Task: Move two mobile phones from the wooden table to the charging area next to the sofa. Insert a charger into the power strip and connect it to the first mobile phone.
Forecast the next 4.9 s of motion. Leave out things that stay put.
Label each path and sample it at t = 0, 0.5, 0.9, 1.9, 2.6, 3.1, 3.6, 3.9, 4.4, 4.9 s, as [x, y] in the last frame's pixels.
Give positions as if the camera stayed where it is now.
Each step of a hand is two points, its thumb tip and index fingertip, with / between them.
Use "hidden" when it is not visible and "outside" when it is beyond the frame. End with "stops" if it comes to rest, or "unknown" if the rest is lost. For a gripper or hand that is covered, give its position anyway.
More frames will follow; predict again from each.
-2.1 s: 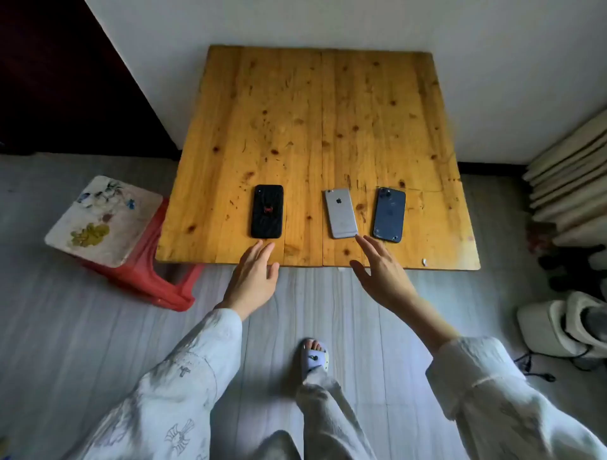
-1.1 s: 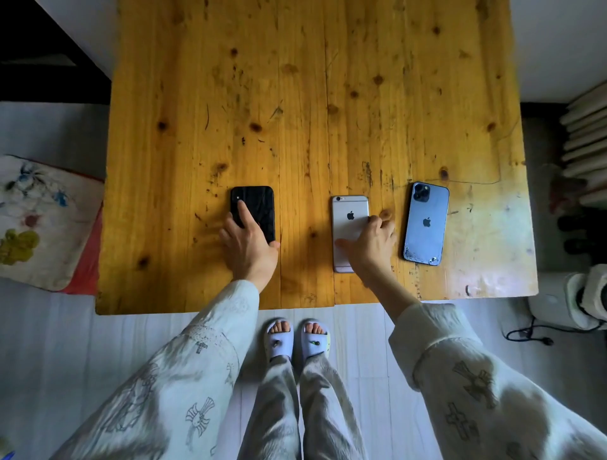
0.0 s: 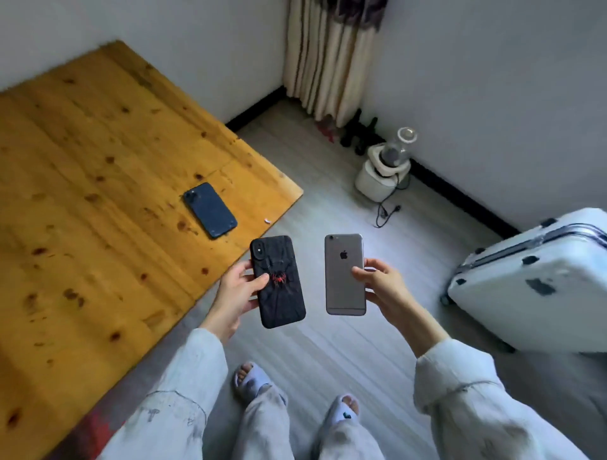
black phone with red spider case: [278, 282] outside outside outside outside outside outside outside outside outside
silver iPhone: [344, 274] outside outside outside outside outside outside outside outside outside
left hand: [267, 275]/[264, 263] outside outside outside outside outside outside outside outside outside
right hand: [353, 272]/[354, 268] outside outside unknown

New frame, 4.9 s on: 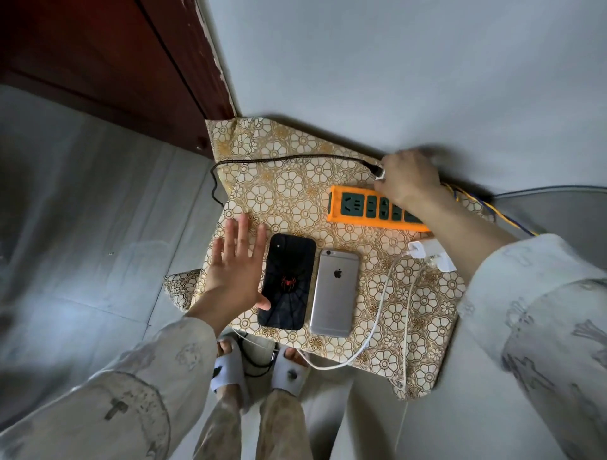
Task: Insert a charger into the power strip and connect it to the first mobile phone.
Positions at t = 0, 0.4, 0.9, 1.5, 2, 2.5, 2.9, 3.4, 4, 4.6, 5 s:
small white charger for black cable: [382, 175] [371, 193] [366, 200] [361, 202] stops
black multi-head charging cable: [216, 185] [231, 185] [235, 181] [231, 188] [229, 192] [227, 194] [227, 194] [232, 231] [119, 343] [216, 428] outside
left hand: [272, 304]/[257, 221] [273, 304]/[259, 221] [272, 304]/[258, 221] [273, 304]/[259, 221] [275, 303]/[258, 220] [275, 302]/[260, 220] [208, 309]/[215, 271] [171, 287]/[175, 244] outside unknown
right hand: [375, 175]/[388, 166] [368, 194]/[366, 178] [370, 208]/[365, 182] [360, 213]/[361, 182] [356, 214]/[360, 188] [351, 230]/[359, 222] [245, 170]/[258, 181] [243, 226]/[217, 242] outside/[160, 431] unknown

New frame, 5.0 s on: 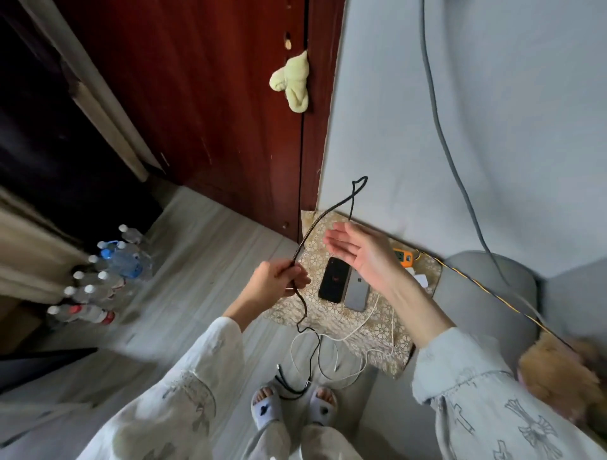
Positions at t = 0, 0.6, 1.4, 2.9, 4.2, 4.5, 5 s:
black multi-head charging cable: [294, 266] [324, 229] [282, 171] [296, 200] [298, 204] [280, 193] [306, 257]
left hand: [296, 268]/[305, 277] [257, 183]/[275, 183] [267, 163]/[278, 163] [287, 212]/[298, 214] [293, 196]/[305, 202] [273, 198]/[286, 203] [298, 265]/[301, 273]
right hand: [343, 226]/[330, 227] [320, 235]/[314, 240] [305, 226]/[289, 236] [320, 136]/[310, 139] [328, 246]/[325, 249] [349, 227]/[346, 237] [375, 197]/[371, 198]

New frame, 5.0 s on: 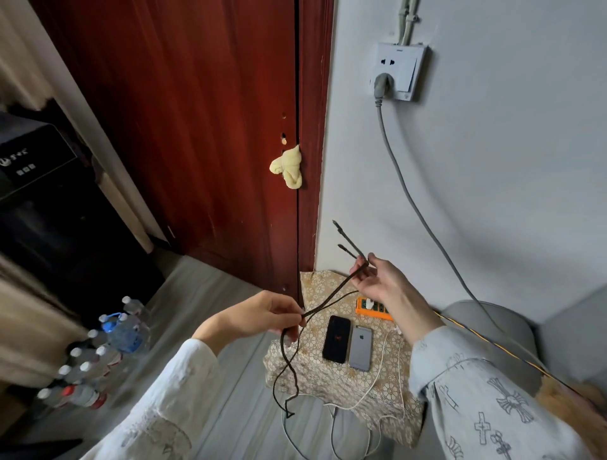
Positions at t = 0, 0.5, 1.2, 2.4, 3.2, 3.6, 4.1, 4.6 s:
black multi-head charging cable: [308, 313] [320, 284] [315, 301] [312, 327] [289, 357] [290, 358] [295, 352] [296, 353]
left hand: [303, 317]/[306, 323] [292, 257]/[298, 266] [322, 294]/[322, 295] [318, 295]/[319, 305] [284, 362]/[290, 362] [295, 360]/[297, 362] [314, 359]/[319, 357] [314, 362]/[318, 360]
right hand: [363, 255]/[360, 256] [317, 294]/[311, 285] [319, 246]/[315, 248] [308, 273]/[311, 274] [320, 340]/[351, 334] [322, 338]/[330, 347] [328, 339]/[327, 354] [332, 341]/[333, 351]

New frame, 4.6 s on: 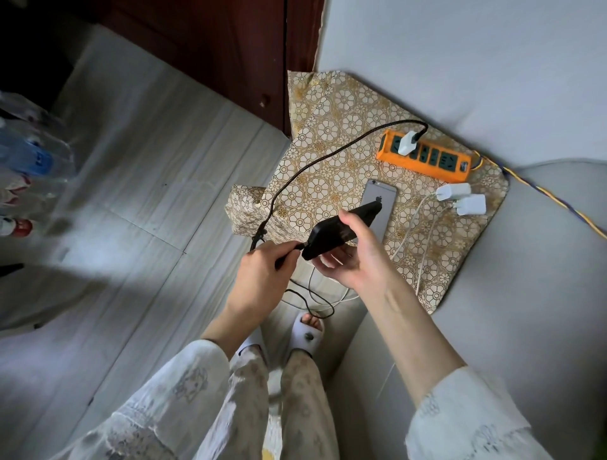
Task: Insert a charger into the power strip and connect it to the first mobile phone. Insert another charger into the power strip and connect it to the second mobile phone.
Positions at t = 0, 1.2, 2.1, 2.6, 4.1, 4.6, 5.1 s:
black phone with red spider case: [340, 230] [325, 222] [319, 202] [308, 182] [301, 184] stops
black multi-head charging cable: [262, 230] [259, 241] [232, 180] [254, 184] [267, 242] stops
white charger for white cable: [453, 191] [453, 191] [453, 191] [453, 191] [443, 191] [449, 161] [445, 149]
white charging cable: [395, 254] [395, 254] [395, 254] [395, 254] [395, 254] [420, 231] [417, 228]
left hand: [294, 250]/[303, 244] [291, 266]/[290, 246] [227, 173]/[229, 170] [243, 173]/[246, 165] [339, 230]/[345, 183] stops
right hand: [333, 213]/[332, 229] [309, 214]/[316, 227] [307, 198]/[315, 211] [285, 184]/[331, 191] [436, 199]/[453, 179] [444, 164]/[452, 154] [447, 137]/[454, 144]

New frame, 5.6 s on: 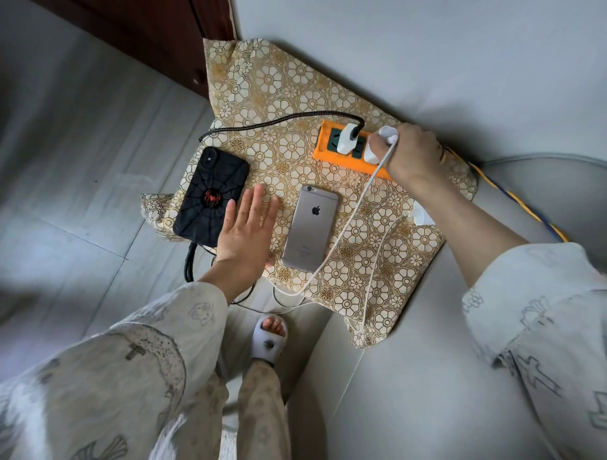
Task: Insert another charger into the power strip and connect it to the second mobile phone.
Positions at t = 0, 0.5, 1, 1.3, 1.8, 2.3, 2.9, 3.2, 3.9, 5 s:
white charging cable: [332, 251] [328, 248] [314, 271] [289, 301] [142, 427] hidden hidden hidden hidden hidden
left hand: [266, 251]/[272, 190] [268, 251]/[271, 190] [251, 255]/[272, 216] [240, 342]/[256, 294] [165, 400]/outside outside unknown
right hand: [374, 130]/[386, 141] [365, 134]/[380, 144] [297, 273]/[288, 278] [289, 298]/[279, 300] [281, 448]/[249, 371] unknown

